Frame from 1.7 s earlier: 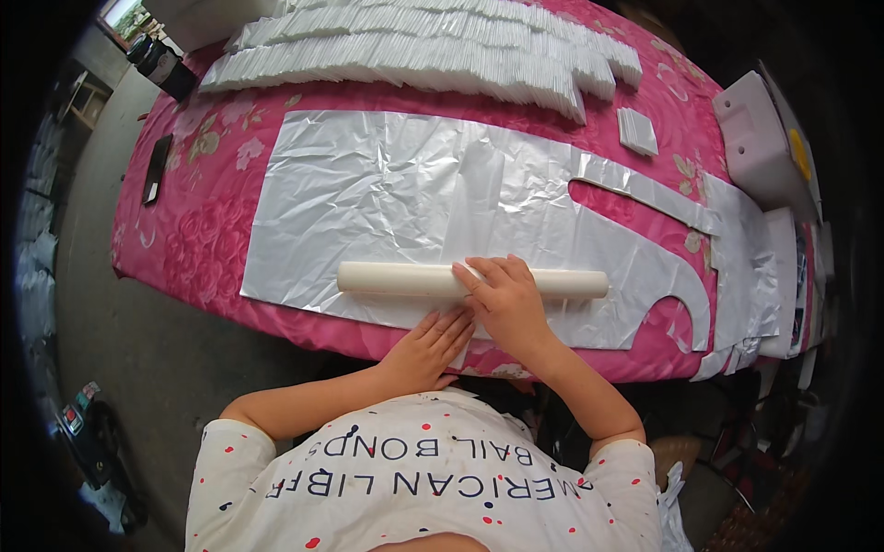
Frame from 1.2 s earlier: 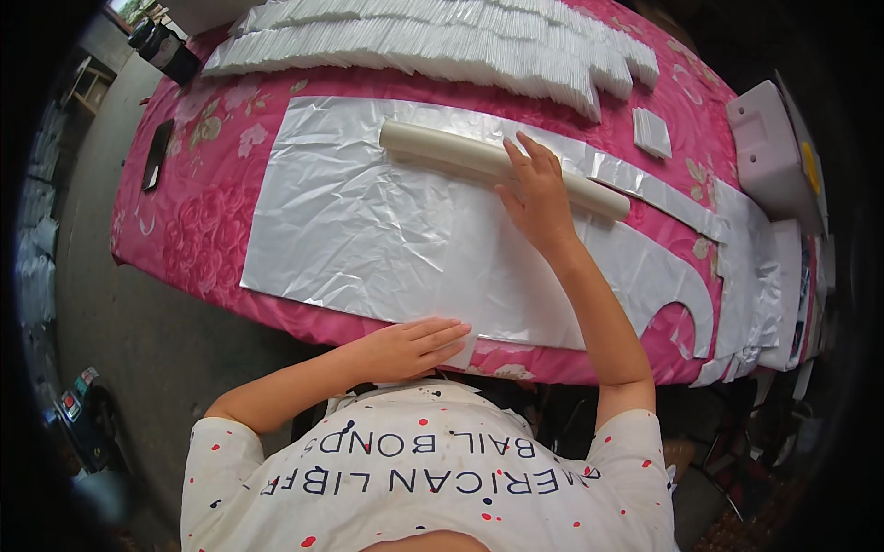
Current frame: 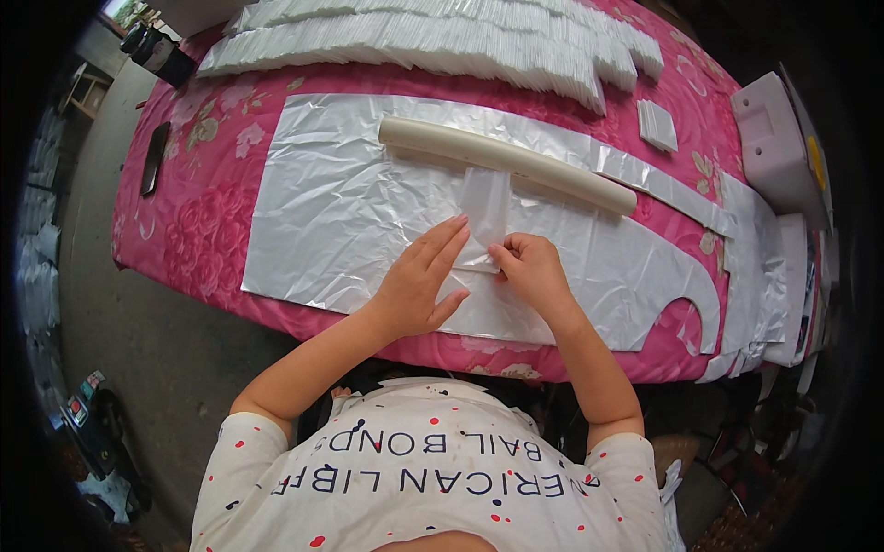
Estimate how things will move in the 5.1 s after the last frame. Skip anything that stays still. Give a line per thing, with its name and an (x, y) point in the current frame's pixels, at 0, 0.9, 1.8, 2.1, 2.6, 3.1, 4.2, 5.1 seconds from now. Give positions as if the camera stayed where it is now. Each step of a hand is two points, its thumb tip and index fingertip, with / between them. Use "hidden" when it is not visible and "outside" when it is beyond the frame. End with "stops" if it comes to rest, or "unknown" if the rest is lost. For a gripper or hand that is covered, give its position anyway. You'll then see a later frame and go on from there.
cream plastic tube: (511, 159) (511, 159) (511, 159) (511, 159) (511, 159) (511, 159) (511, 159) (525, 248)
white plastic apron: (482, 224) (489, 240) (493, 233) (495, 231) (502, 240) hidden (656, 134) (678, 139)
left hand: (472, 299)/(466, 226) (455, 277)/(481, 255) (465, 249)/(446, 204) (494, 273)/(500, 220) (511, 289)/(494, 204) (396, 374)/(404, 363) (432, 334)/(441, 309) (535, 313)/(535, 238)
right hand: (493, 246)/(494, 256) (509, 258)/(495, 240) (503, 239)/(507, 259) (503, 239)/(507, 257) (513, 266)/(527, 254) (422, 250)/(436, 202) (658, 133)/(664, 134) (581, 303)/(590, 269)

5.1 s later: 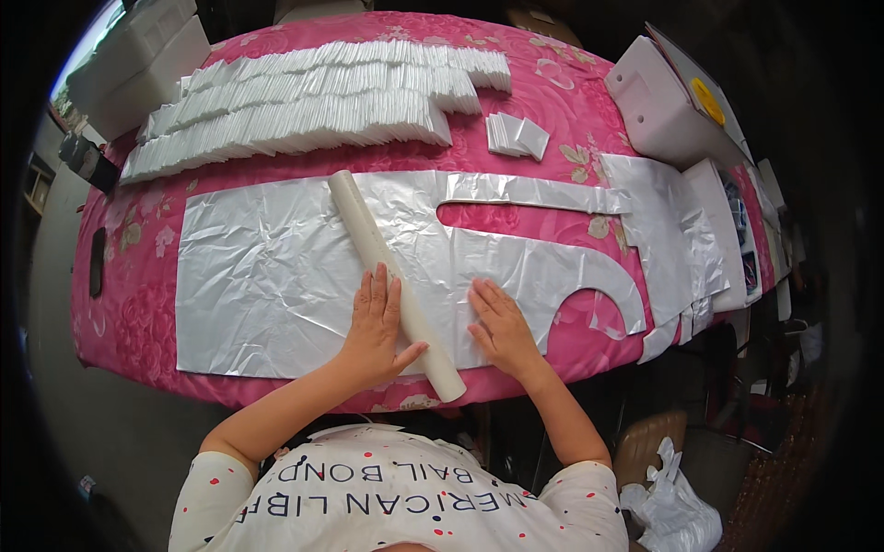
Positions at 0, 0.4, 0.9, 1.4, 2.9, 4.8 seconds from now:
cream plastic tube: (394, 290) (434, 305) (432, 308) (434, 306) (436, 313) (258, 305)
white plastic apron: (412, 265) (392, 273) (403, 291) (348, 276) (366, 264) (207, 294)
left hand: (423, 346)/(398, 279) (450, 370)/(444, 302) (444, 327)/(445, 316) (222, 293)/(223, 275) (417, 321)/(414, 276) (159, 363)/(179, 344)
right hand: (471, 327)/(472, 293) (619, 288)/(624, 280) (426, 367)/(428, 349) (430, 410)/(458, 392) (630, 156)/(617, 135) (263, 327)/(242, 300)

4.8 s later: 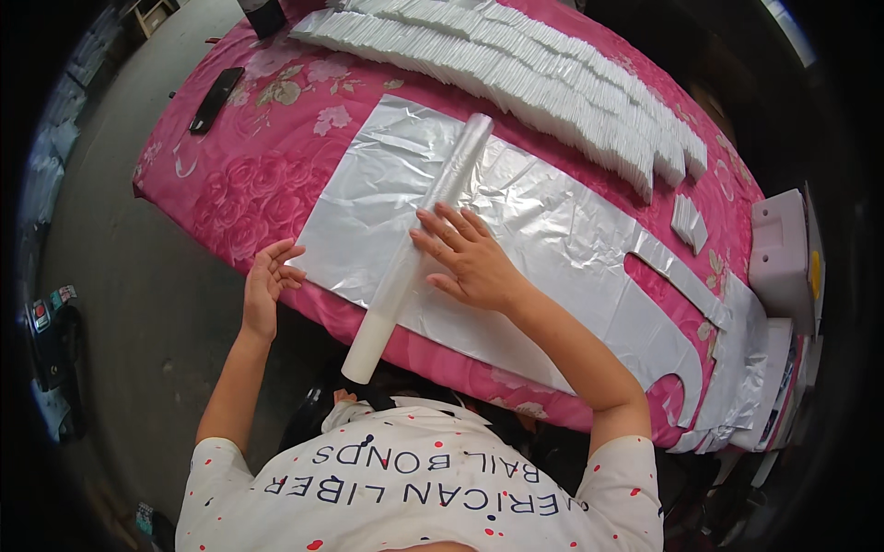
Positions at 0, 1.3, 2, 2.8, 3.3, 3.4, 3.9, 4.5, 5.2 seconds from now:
cream plastic tube: (418, 246) (453, 282) (436, 321) (402, 384) (518, 313) (518, 313) (518, 313) (624, 297) (580, 221)
white plastic apron: (430, 225) (474, 258) (465, 305) (551, 281) (542, 278) (550, 277) (538, 276) (535, 281) (522, 298)
left hand: (260, 251)/(291, 239) (413, 344)/(414, 345) (390, 379)/(392, 377) (332, 410)/(347, 395) (473, 366)/(508, 331) (469, 387)/(504, 340) (470, 404)/(505, 359) (475, 395)/(512, 346) (468, 397)/(502, 378)
right hand: (424, 275)/(414, 236) (479, 219)/(487, 216) (537, 240)/(537, 247) (638, 230)/(636, 237) (600, 213)/(598, 219) (598, 213)/(598, 220) (561, 297)/(566, 261) (618, 328)/(637, 297) (588, 244)/(589, 212)

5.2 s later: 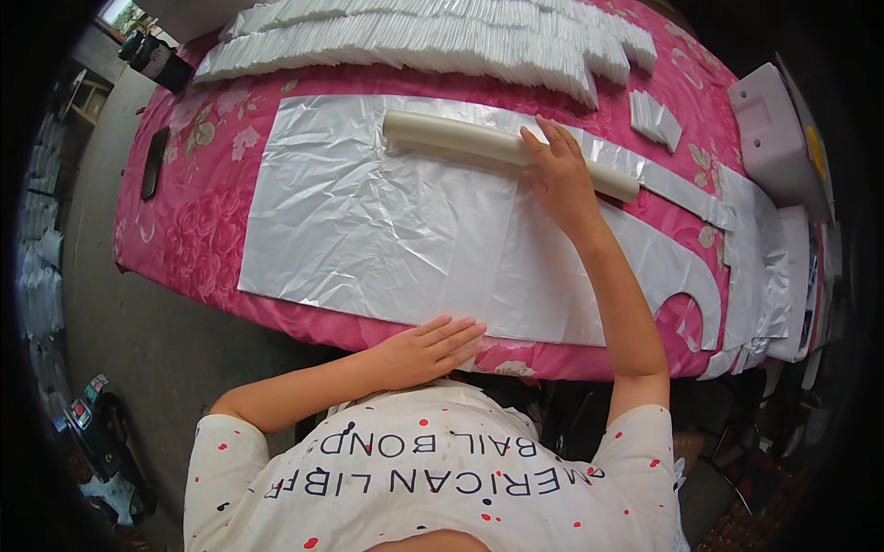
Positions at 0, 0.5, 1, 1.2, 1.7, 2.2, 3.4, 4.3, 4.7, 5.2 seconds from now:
white plastic apron: (478, 251) (466, 308) (476, 289) (481, 224) (487, 219) (492, 238) (495, 245) (424, 323) (393, 356) (677, 132)
left hand: (448, 368)/(477, 341) (440, 365)/(452, 348) (454, 328)/(461, 241) (460, 292)/(453, 222) (472, 296)/(480, 242) (460, 273)/(479, 249) (501, 280)/(489, 205) (383, 354)/(397, 360) (382, 360)/(381, 348) (412, 337)/(420, 308)
right hand: (535, 173)/(520, 138) (488, 312)/(466, 285) (492, 270)/(492, 269) (493, 244)/(499, 263) (496, 259)/(497, 223) (511, 255)/(497, 235) (496, 232)/(504, 254) (389, 287)/(402, 233) (402, 343)/(398, 330) (677, 134)/(681, 135)

